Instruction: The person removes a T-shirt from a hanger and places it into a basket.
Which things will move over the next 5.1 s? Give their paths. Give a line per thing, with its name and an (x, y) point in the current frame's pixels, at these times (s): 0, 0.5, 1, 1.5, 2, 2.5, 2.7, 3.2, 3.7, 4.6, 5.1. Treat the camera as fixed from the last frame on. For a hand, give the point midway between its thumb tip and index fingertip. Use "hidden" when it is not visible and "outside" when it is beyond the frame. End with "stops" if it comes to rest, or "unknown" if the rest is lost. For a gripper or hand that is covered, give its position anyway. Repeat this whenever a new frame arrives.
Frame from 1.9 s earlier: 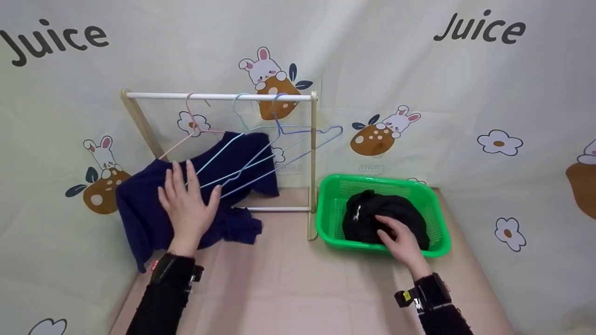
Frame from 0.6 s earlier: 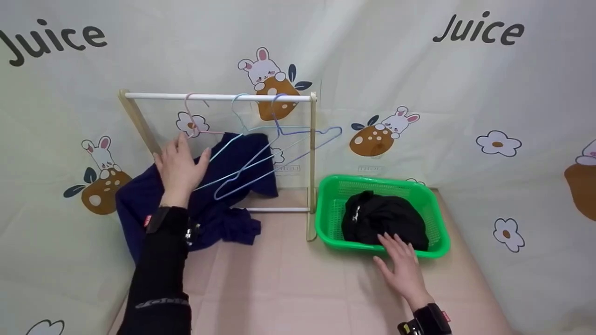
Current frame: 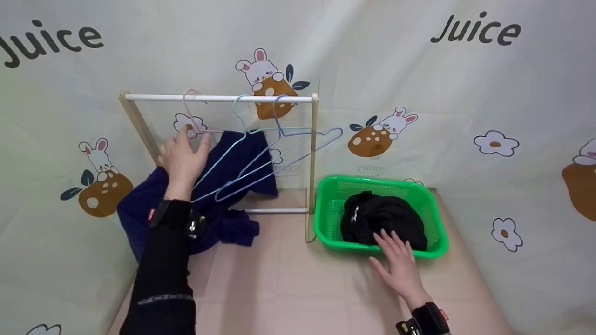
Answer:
navy blue printed T-shirt: (200, 201) (195, 200) (198, 213) (201, 225) (205, 232) (208, 236) (214, 240) (234, 248) (247, 251) (267, 253) (278, 253)
pink wire hanger: (194, 147) (184, 144) (186, 178) (183, 201) (184, 224) (192, 238) (204, 240) (233, 241) (255, 244) (268, 244) (262, 239)
left hand: (194, 133) (180, 131) (176, 165) (172, 192) (168, 219) (182, 233) (198, 235) (230, 236) (254, 240) (260, 237) (248, 236)

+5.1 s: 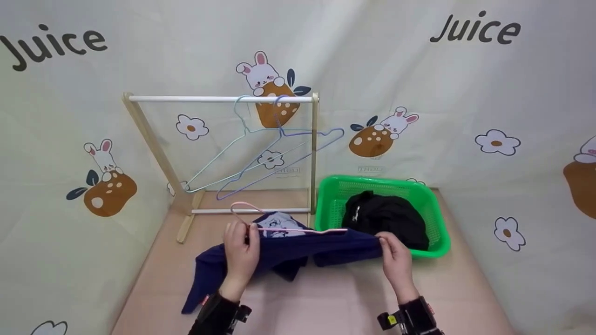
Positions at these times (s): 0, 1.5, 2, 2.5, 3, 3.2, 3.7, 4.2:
navy blue printed T-shirt: (279, 249) (286, 264) stops
pink wire hanger: (263, 234) (290, 230) (299, 221) (264, 204) (220, 194) (204, 191) (161, 183) (157, 179)
left hand: (249, 232) (280, 223) (287, 210) (247, 197) (201, 191) (182, 185) (133, 178) (140, 167)
right hand: (374, 241) (345, 260) (351, 256) (354, 254) stops

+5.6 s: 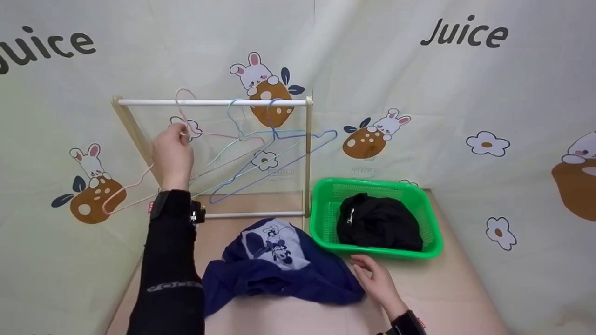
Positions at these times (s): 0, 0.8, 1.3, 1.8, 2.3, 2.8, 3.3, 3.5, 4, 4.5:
navy blue printed T-shirt: (277, 268) (277, 268) (277, 268) (274, 268) (270, 271) (272, 268) (294, 247) (313, 223) (361, 188) (356, 211)
pink wire hanger: (191, 156) (208, 156) stops
left hand: (183, 136) (181, 150) (189, 163) (189, 173) (186, 189) (185, 215) (204, 236) (213, 243) (238, 247) (239, 250)
right hand: (349, 263) (307, 275) (296, 283) (303, 282) (310, 274) (314, 258) (323, 218) (345, 196) (406, 155) (370, 189)

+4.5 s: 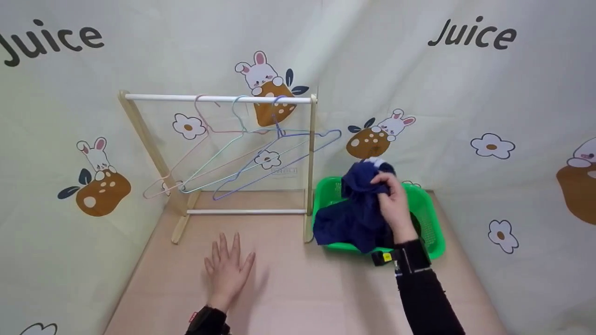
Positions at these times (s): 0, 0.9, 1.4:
left hand: (241, 246) (250, 248) (256, 249)
right hand: (373, 188) (330, 228) (332, 230)

